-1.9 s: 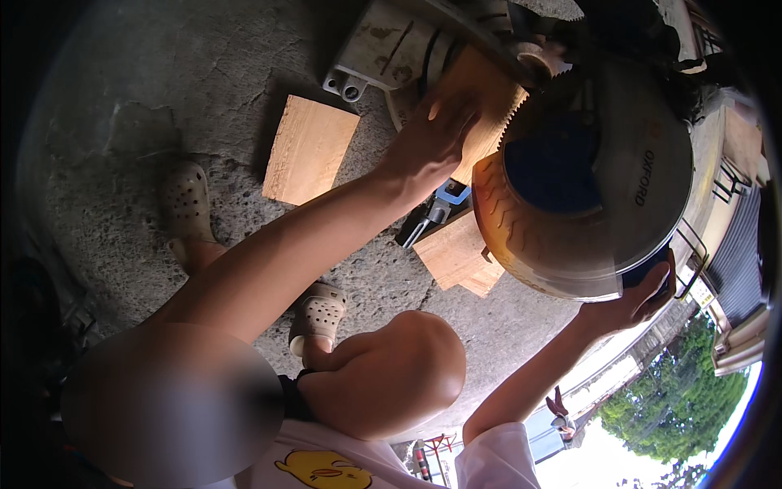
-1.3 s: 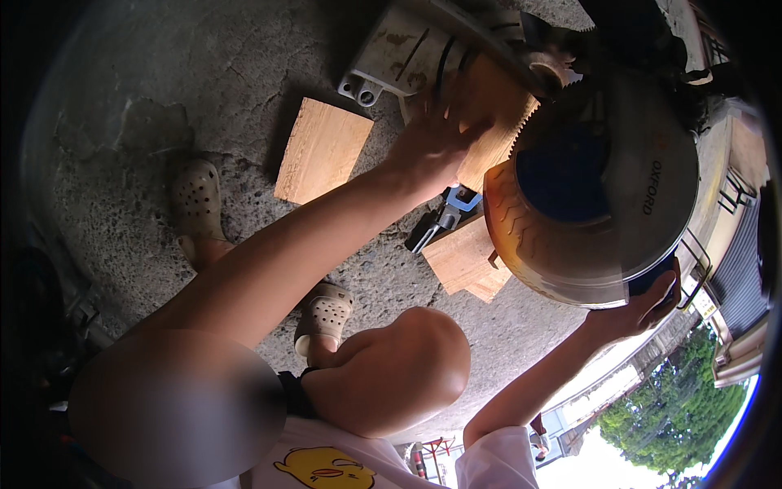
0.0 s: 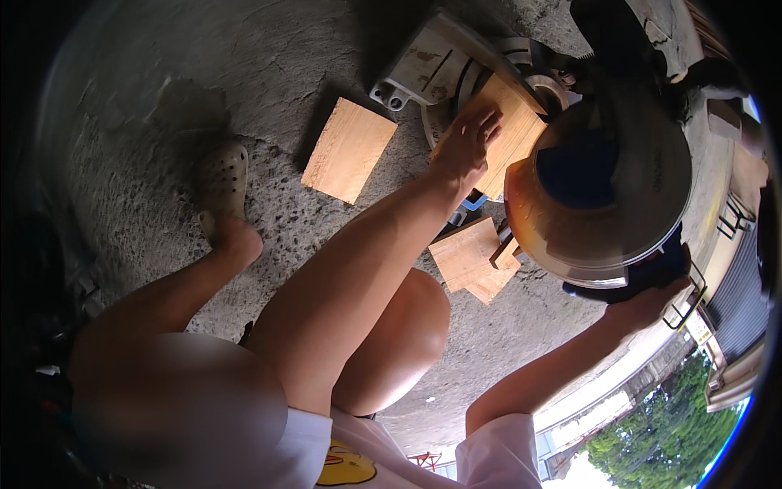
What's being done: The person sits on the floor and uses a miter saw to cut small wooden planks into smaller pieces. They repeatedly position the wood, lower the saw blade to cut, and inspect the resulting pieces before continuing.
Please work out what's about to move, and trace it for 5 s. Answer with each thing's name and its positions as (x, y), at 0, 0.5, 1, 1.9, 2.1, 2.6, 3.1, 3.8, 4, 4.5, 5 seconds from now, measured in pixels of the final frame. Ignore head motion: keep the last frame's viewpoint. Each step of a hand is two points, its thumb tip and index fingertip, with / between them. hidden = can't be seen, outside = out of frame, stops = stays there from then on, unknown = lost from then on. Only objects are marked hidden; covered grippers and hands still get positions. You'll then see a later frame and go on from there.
miter saw with blue handle: (599, 177) (580, 181) (578, 182) (577, 176) (578, 178) (576, 178) (576, 179) (575, 176) (577, 181) (607, 169) (609, 161)
right hand: (694, 288)/(684, 245) (659, 301)/(655, 257) (658, 300)/(653, 256) (655, 299)/(652, 256) (655, 299)/(652, 257) (653, 299)/(650, 255) (652, 300)/(650, 257) (652, 299)/(649, 255) (651, 300)/(650, 258) (703, 267)/(686, 231) (703, 254)/(685, 225)

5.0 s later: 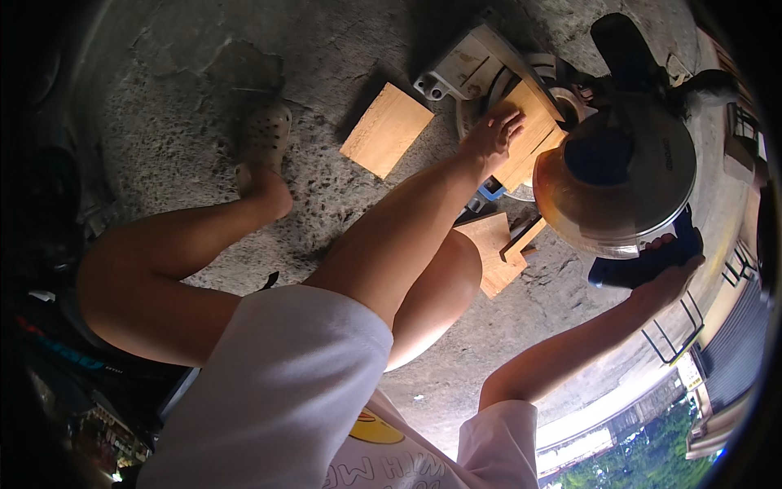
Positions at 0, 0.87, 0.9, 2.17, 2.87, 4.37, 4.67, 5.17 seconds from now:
miter saw with blue handle: (616, 169) (604, 178) (604, 179) (587, 177) stops
right hand: (697, 258)/(682, 232) (684, 274)/(676, 239) (683, 277)/(675, 242) (658, 285)/(652, 247) (655, 286)/(650, 249) (646, 287)/(642, 252) stops

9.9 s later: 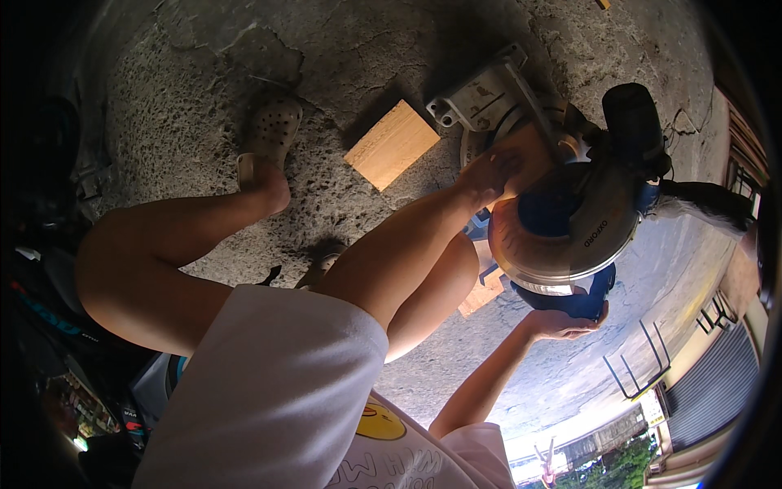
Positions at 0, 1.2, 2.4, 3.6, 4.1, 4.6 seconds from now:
miter saw with blue handle: (566, 220) (563, 217) (584, 221) (624, 215) (605, 218) (585, 222)
right hand: (599, 329)/(605, 298) (597, 328)/(602, 299) (641, 322)/(636, 290) (699, 285)/(686, 265) (676, 304)/(670, 276) (640, 325)/(637, 292)

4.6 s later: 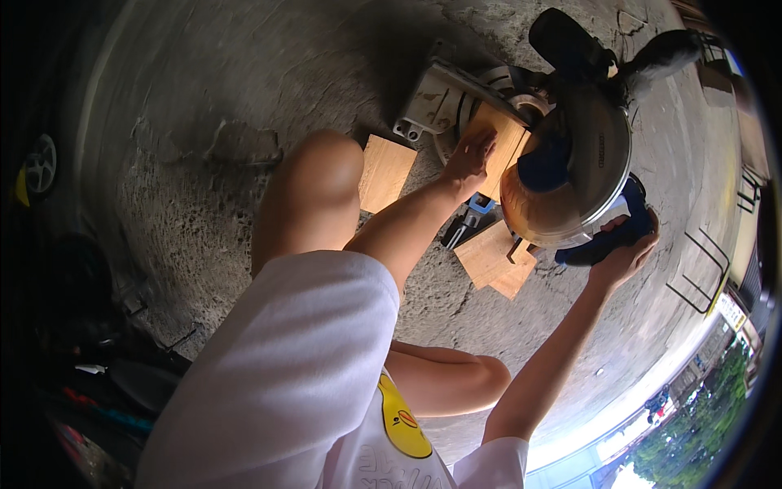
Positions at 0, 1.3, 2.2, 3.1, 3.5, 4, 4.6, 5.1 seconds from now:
miter saw with blue handle: (568, 165) (559, 171) (551, 167) stops
right hand: (661, 236)/(647, 206) (633, 254)/(624, 221) (622, 257)/(614, 225) (619, 258)/(613, 227) stops

